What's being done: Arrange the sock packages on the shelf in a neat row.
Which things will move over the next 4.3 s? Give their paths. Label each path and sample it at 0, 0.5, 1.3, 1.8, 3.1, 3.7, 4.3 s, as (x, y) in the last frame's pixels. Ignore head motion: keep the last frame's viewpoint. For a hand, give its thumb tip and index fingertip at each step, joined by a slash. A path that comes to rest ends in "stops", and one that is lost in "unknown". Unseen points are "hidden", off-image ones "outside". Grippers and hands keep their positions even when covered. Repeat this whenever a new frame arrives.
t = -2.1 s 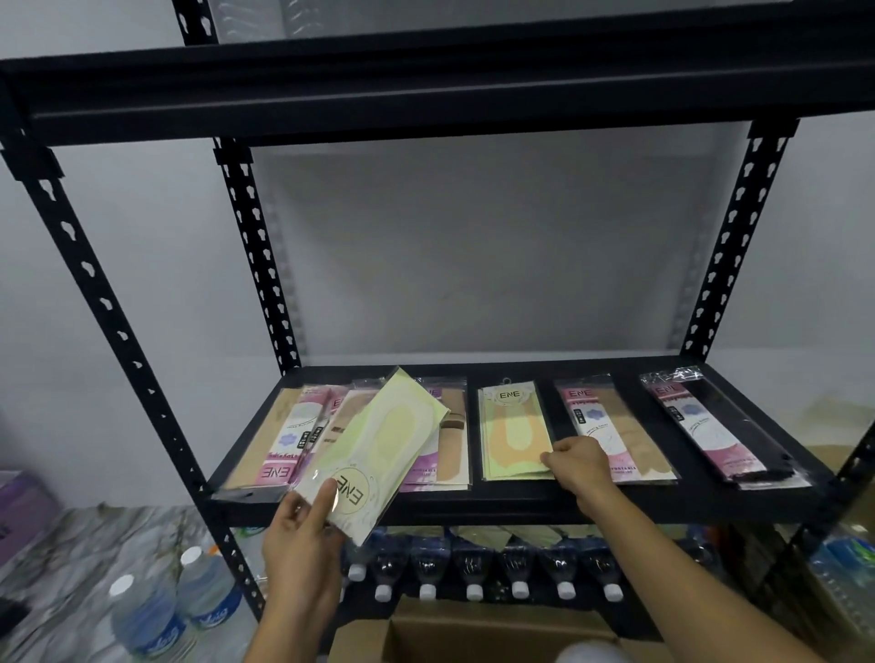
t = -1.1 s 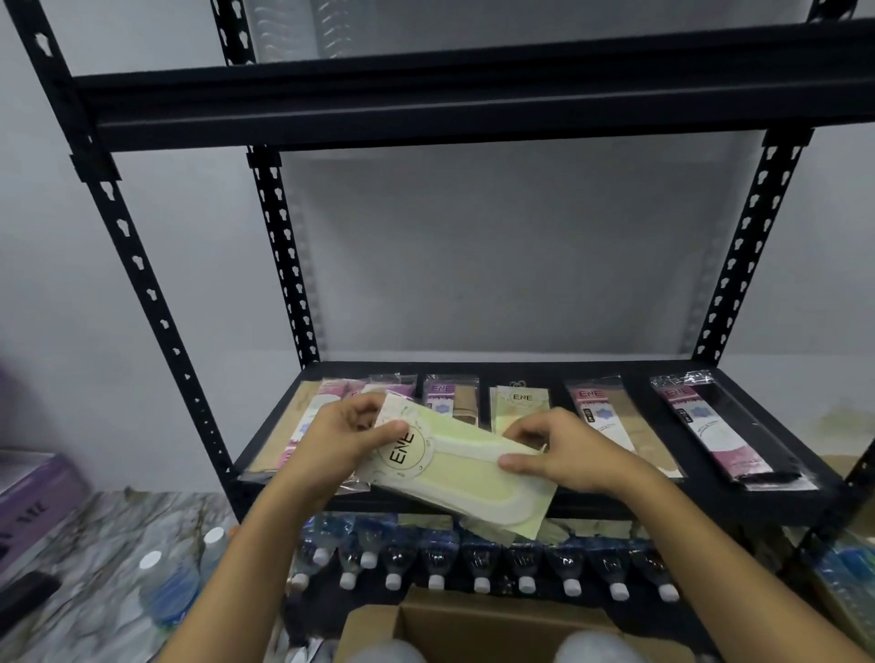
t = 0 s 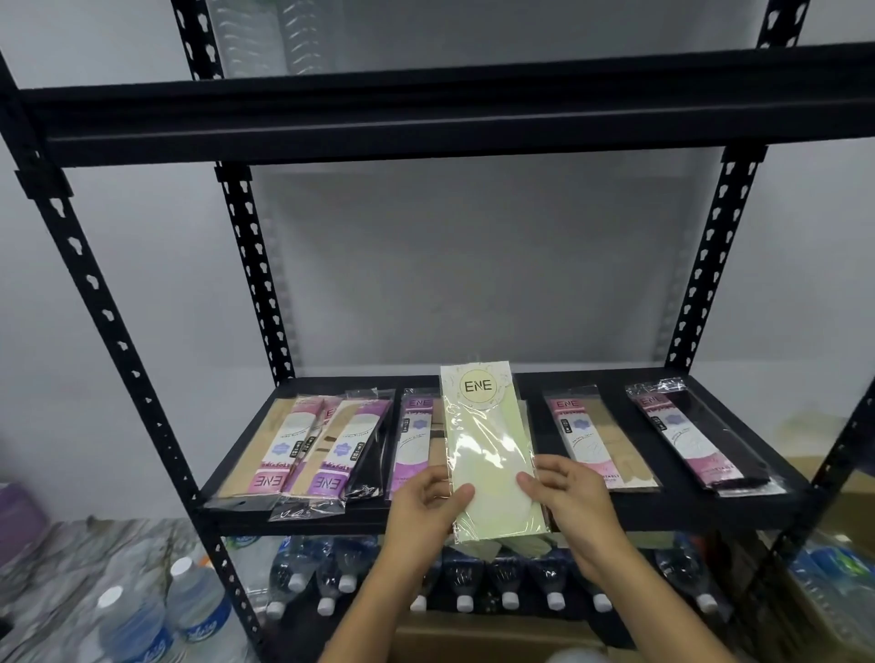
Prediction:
green package of white socks: (488, 451) (508, 421) (467, 427) stops
purple package of beige socks: (338, 450) (338, 450) (338, 450) (338, 450) (381, 416) (459, 414) (471, 416)
pink package of beige stockings: (276, 448) (276, 448) (276, 448) (276, 448) (252, 451) (349, 426) (346, 414)
left hand: (469, 493)/(460, 476) (409, 497)/(404, 484) (352, 503)/(348, 493) (256, 492)/(240, 488) (242, 483)/(207, 485) (359, 509)/(341, 480) (358, 502)/(367, 480)
right hand: (518, 479)/(525, 460) (531, 443)/(537, 438) (517, 443)/(529, 432) (361, 451)/(375, 458) (404, 458)/(416, 434) (480, 479)/(493, 448) (494, 483)/(505, 451)

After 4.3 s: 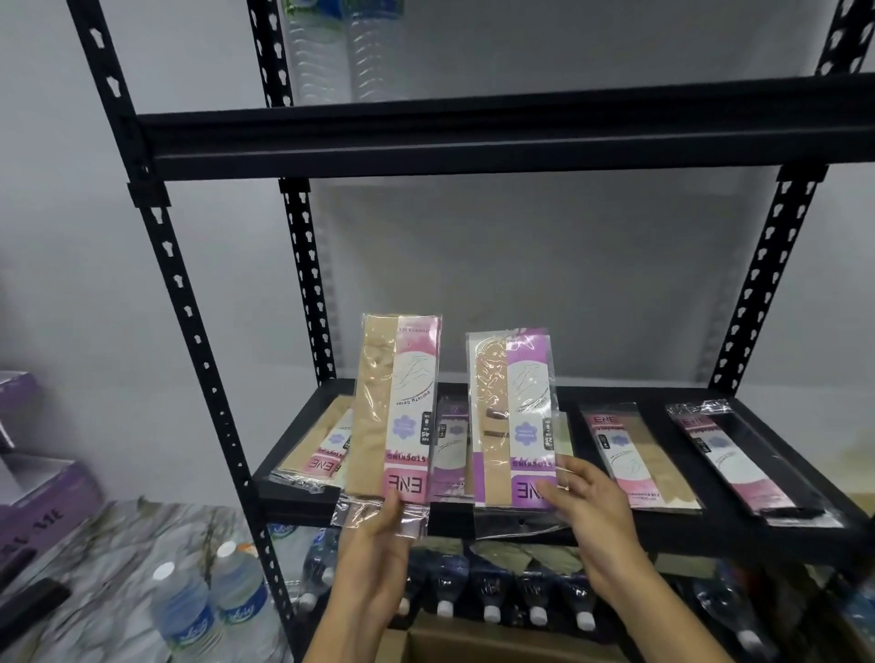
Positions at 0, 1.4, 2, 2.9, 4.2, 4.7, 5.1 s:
purple package of beige socks: (513, 424) (498, 453) (514, 462) (495, 524) (465, 527) (475, 520) (494, 518)
pink package of beige stockings: (394, 414) (369, 447) (387, 477) (438, 490) (422, 476) (416, 474) (431, 517)
left hand: (404, 497)/(411, 478) (349, 479)/(355, 462) (357, 490)/(366, 476) (416, 470)/(412, 450) (454, 478)/(437, 452) (453, 473)/(436, 450) (455, 508)/(439, 465)
right hand: (535, 490)/(547, 459) (569, 463)/(555, 433) (575, 440)/(562, 393) (514, 477)/(513, 428) (531, 450)/(556, 392) (510, 493)/(519, 471) (522, 481)/(526, 462)

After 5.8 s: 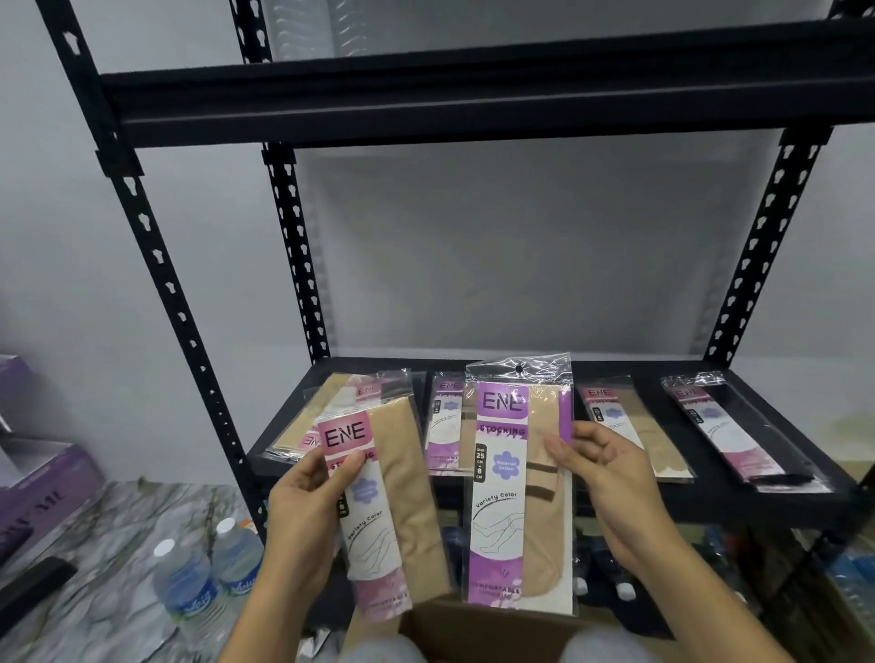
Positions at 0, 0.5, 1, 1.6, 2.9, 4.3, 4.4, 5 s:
purple package of beige socks: (520, 489) (481, 427) (460, 423) (460, 408) stops
pink package of beige stockings: (383, 503) (314, 531) (281, 532) (396, 483) (641, 414) (633, 428) stops
left hand: (363, 462)/(361, 444) (287, 482)/(285, 464) (259, 498)/(258, 476) (370, 432)/(369, 416) (450, 567)/(433, 526) (439, 442)/(432, 427) (433, 444)/(425, 430) (334, 445)/(321, 440)
right hand: (549, 443)/(550, 428) (493, 386)/(499, 382) (469, 391)/(477, 400) (466, 459)/(461, 449) (668, 405)/(669, 406) (562, 415)/(562, 406) (542, 421)/(543, 412) (418, 437)/(423, 430)

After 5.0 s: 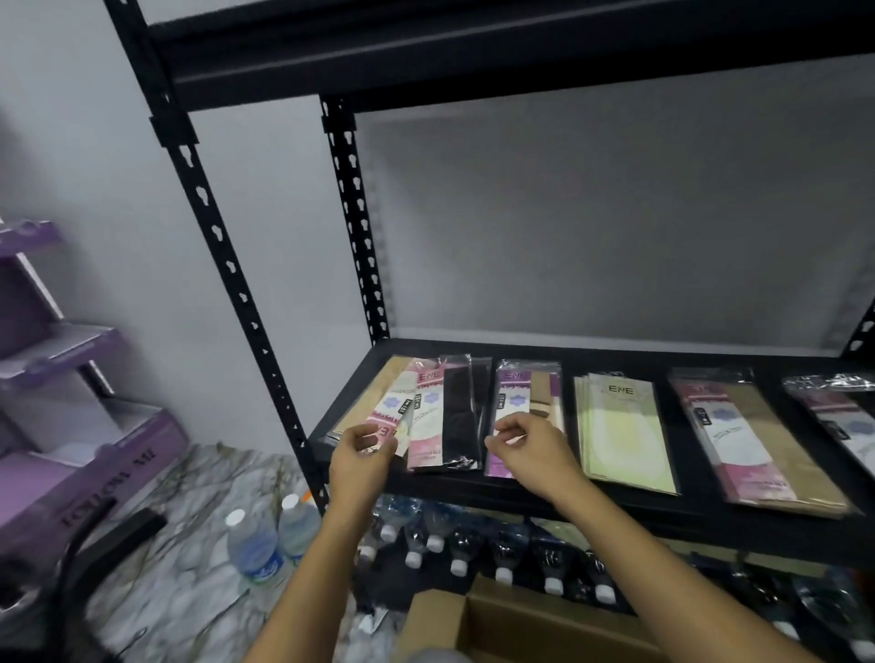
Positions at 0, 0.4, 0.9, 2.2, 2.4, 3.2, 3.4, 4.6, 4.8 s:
pink package of beige stockings: (380, 402) (380, 402) (379, 401) (616, 398) (647, 414) (625, 436) (639, 434) (629, 477) (747, 448)
pink package of black stockings: (444, 414) (444, 414) (452, 408) (817, 399) outside outside outside outside outside
left hand: (395, 437)/(381, 430) (372, 428)/(325, 419) (371, 432)/(350, 413) (566, 412)/(554, 392) (591, 423)/(578, 405) (579, 452)/(553, 426) (586, 447)/(562, 424) (481, 423)/(474, 386) (487, 440)/(485, 410)
right hand: (487, 436)/(492, 428) (443, 428)/(469, 442) (453, 425)/(474, 405) (864, 463)/outside outside outside outside (663, 474)/(664, 457) (768, 440)/(770, 432)

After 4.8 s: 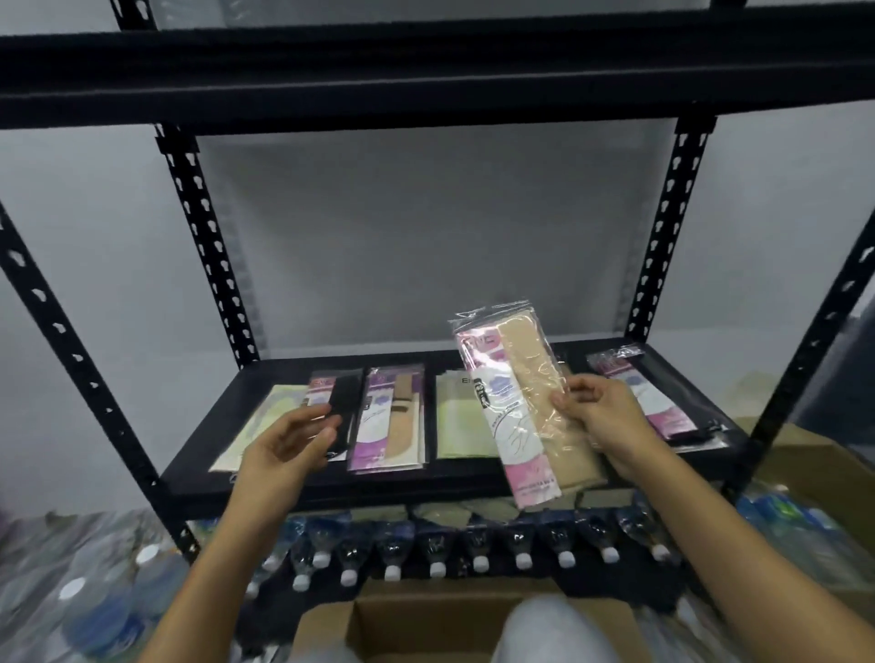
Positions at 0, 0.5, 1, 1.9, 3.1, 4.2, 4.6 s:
pink package of beige stockings: (529, 406) (570, 392) (564, 401) stops
pink package of black stockings: (332, 403) (332, 403) (332, 403) (332, 403) (291, 445) (348, 412) (394, 414)
green package of grey socks: (260, 425) (260, 425) (260, 425) (260, 425) (185, 462) (243, 501) (249, 496)
left hand: (334, 434)/(332, 409) (390, 433)/(387, 411) (386, 441)/(385, 422) (252, 458)/(204, 443) (164, 497)/(146, 483) (196, 477)/(203, 458) (229, 449)/(234, 441)
right hand: (549, 399)/(551, 393) (587, 383)/(589, 382) (584, 390)/(590, 394) (319, 446)/(334, 405) (302, 470)/(324, 448) (394, 482)/(398, 442) (438, 488)/(445, 450)

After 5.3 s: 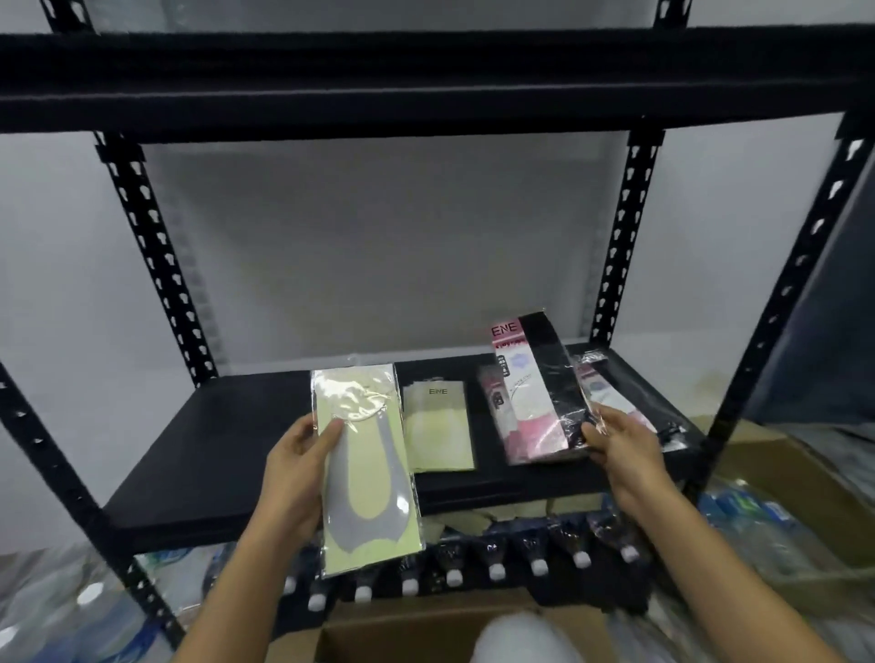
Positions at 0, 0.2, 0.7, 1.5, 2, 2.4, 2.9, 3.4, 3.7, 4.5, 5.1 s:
purple package of beige socks: (340, 410) (340, 410) (340, 410) (340, 410) (340, 410) (340, 410) (340, 410) (340, 410) (340, 410) (308, 414) (226, 412)
pink package of black stockings: (541, 384) (599, 386) (615, 398) stops
green package of grey socks: (365, 465) (398, 465) (383, 477) (401, 468) (357, 466) (383, 450) (438, 406) (437, 424) stops
stack of purple sock packages: (354, 432) (354, 432) (354, 432) (354, 432) (354, 432) (354, 432) (354, 432) (354, 432) (354, 432) (353, 431) (283, 431)
left hand: (341, 421)/(346, 421) (375, 419)/(376, 417) (362, 431)/(366, 430) (376, 423)/(378, 418) (327, 422)/(332, 415) (341, 444)/(341, 433) (359, 465)/(358, 451) (345, 476)/(344, 463) (314, 464)/(309, 454) (334, 471)/(331, 466) (256, 458)/(258, 461)
right hand: (587, 433)/(585, 408) (647, 417)/(645, 399) (673, 408)/(666, 402) (534, 423)/(531, 420) (388, 472)/(387, 473) (415, 460)/(417, 459) (460, 403)/(463, 404) (459, 415)/(465, 415) (391, 426)/(398, 415) (360, 461)/(375, 450) (282, 454)/(310, 433)

